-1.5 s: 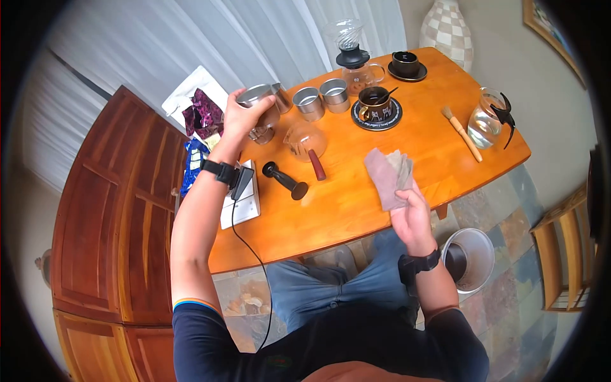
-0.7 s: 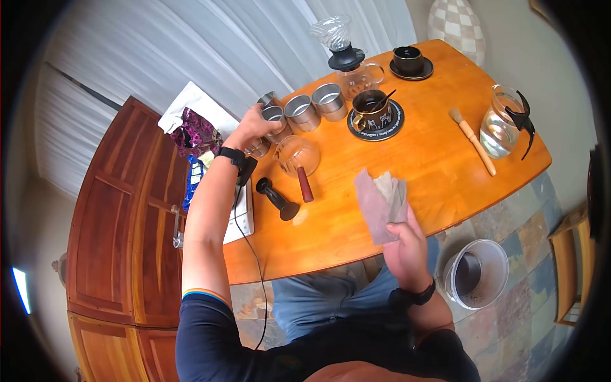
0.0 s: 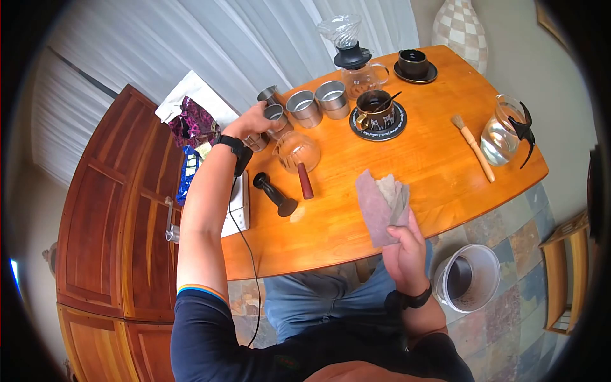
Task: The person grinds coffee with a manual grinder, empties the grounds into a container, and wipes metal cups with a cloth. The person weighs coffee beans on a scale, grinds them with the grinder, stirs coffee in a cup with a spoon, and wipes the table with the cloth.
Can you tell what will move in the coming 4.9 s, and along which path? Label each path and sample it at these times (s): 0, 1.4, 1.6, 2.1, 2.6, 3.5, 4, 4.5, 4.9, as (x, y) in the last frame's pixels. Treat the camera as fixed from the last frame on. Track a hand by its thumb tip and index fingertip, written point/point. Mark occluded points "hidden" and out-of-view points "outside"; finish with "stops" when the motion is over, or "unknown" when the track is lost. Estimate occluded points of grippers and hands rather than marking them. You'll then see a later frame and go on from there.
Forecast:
stainless steel cup: (305, 109) (306, 108) (299, 104) (237, 135) (251, 262) (255, 273) (253, 263) (260, 258) (259, 267)
pinkish-gray cloth: (382, 205) (381, 206) (381, 207) (379, 208) (300, 244) (281, 250) (273, 256) (276, 257) (286, 246)
left hand: (280, 124)/(267, 104) (310, 116)/(290, 94) (304, 111)/(284, 92) (233, 146)/(225, 122) (241, 272)/(239, 238) (268, 307)/(238, 251) (250, 287)/(249, 246) (224, 254)/(255, 237) (244, 275)/(257, 246)
right hand: (392, 229)/(394, 193) (390, 230)/(395, 194) (388, 229)/(395, 194) (383, 232)/(392, 193) (304, 282)/(307, 248) (288, 290)/(279, 262) (284, 290)/(261, 269) (286, 292)/(263, 272) (296, 287)/(282, 263)

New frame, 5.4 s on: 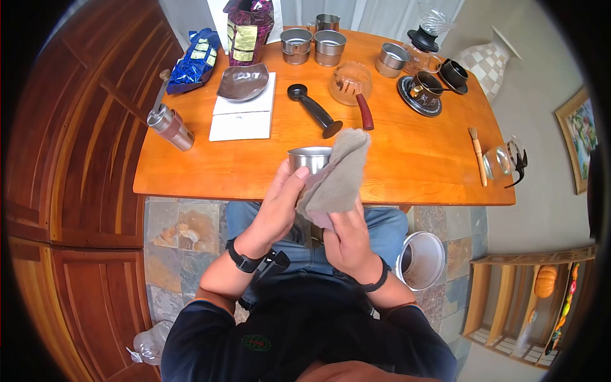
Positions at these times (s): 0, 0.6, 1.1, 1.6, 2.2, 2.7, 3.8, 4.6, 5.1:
stainless steel cup: (311, 170) (312, 184) (315, 187) (306, 178) (306, 174) (299, 161) (309, 163) (296, 136) (381, 22)
pinkish-gray cloth: (337, 179) (350, 177) (355, 175) (338, 179) (339, 193) (342, 204) (326, 217) (388, 181) (439, 155)
left hand: (305, 169)/(313, 156) (308, 184)/(321, 163) (311, 189)/(317, 161) (293, 163)/(316, 160) (294, 183)/(311, 147) (301, 180)/(301, 135) (308, 183)/(308, 136) (318, 163)/(283, 108) (402, 30)/(369, 1)
right hand: (333, 222)/(320, 193) (338, 224)/(331, 192) (342, 221)/(337, 194) (337, 223)/(324, 199) (331, 224)/(341, 186) (354, 227)/(340, 187) (342, 230)/(329, 189) (397, 212)/(405, 184) (429, 185)/(438, 165)

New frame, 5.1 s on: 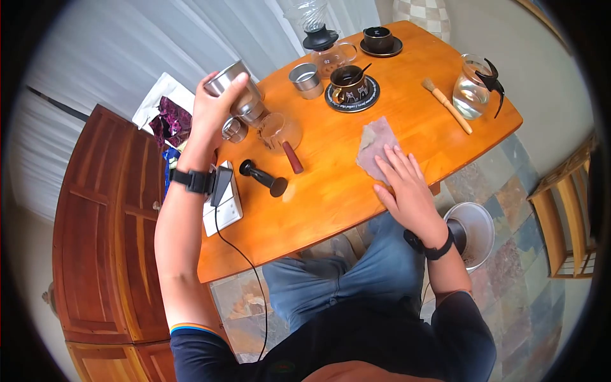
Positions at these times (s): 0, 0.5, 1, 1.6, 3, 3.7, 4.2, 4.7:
stainless steel cup: (234, 88) (266, 78) (275, 90) stops
pinkish-gray cloth: (378, 149) (380, 144) (381, 144) (379, 144) (350, 143) (307, 116) (350, 164) (394, 84)
left hand: (246, 81)/(223, 71) (278, 72)/(251, 66) (284, 89)/(262, 79) (290, 95)/(265, 85) (220, 246)/(220, 242) (225, 250)/(223, 246) stops
right hand: (384, 185)/(382, 160) (388, 186)/(388, 163) (390, 186)/(389, 162) (389, 186)/(389, 162) (367, 167)/(362, 143) (315, 134)/(307, 123) (370, 186)/(354, 168) (399, 96)/(401, 93)

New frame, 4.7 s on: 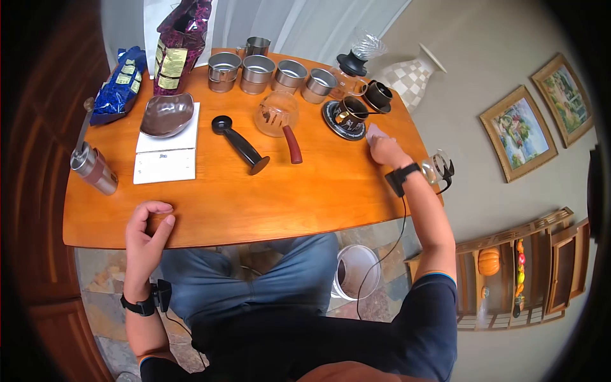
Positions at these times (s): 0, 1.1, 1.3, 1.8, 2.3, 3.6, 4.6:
pinkish-gray cloth: (376, 135) (374, 193) (399, 191) (319, 203) (385, 198) (229, 226) (85, 217)
left hand: (169, 219)/(166, 210) (172, 222)/(168, 213) (171, 222)/(168, 214) (172, 221)/(170, 213) (170, 222)/(168, 215) (258, 266)/(251, 209) (89, 231)/(86, 205)
right hand: (375, 145)/(375, 144) (382, 220)/(369, 197) (396, 216)/(389, 194) (334, 236)/(318, 212) (387, 222)/(383, 201) (264, 254)/(260, 213) (337, 215)/(344, 195)

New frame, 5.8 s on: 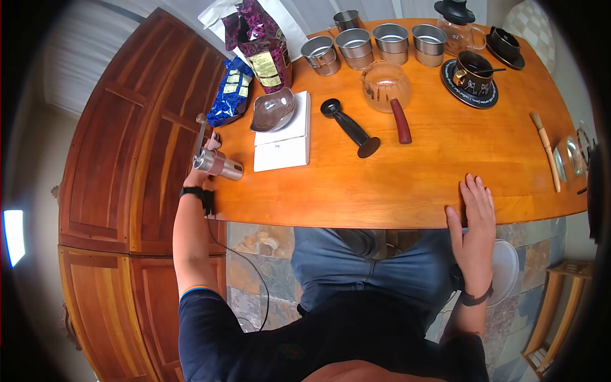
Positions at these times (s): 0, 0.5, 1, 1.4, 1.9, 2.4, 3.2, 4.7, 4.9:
pinkish-gray cloth: (213, 143) (230, 203) (395, 202) (448, 193) (499, 155) (469, 170) stops
black coffee scoop with tamper end: (350, 127) (350, 127) (350, 127) (350, 127) (350, 127) (350, 127) (351, 129) (238, 16) (242, 15)
left hand: (215, 155)/(216, 147) (230, 218)/(230, 192) (406, 230)/(429, 194) (434, 235)/(450, 175) (269, 203)/(265, 189) (263, 197)/(263, 191) (262, 198)/(262, 192) (256, 198)/(256, 193) (256, 198)/(256, 192)

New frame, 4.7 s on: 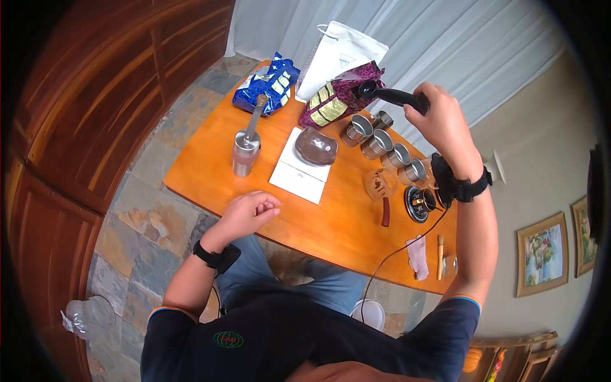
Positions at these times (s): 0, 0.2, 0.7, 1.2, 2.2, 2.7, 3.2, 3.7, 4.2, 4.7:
black coffee scoop with tamper end: (392, 96) (390, 95) (360, 91) (363, 89) (369, 85) (375, 88) (378, 92) (372, 90) stops
right hand: (413, 108)/(421, 101) (405, 100)/(416, 96) (373, 107)/(378, 89) (368, 95)/(367, 85) (377, 93)/(387, 88) (383, 98)/(395, 97) (388, 105)/(398, 91) (382, 103)/(389, 86) stops

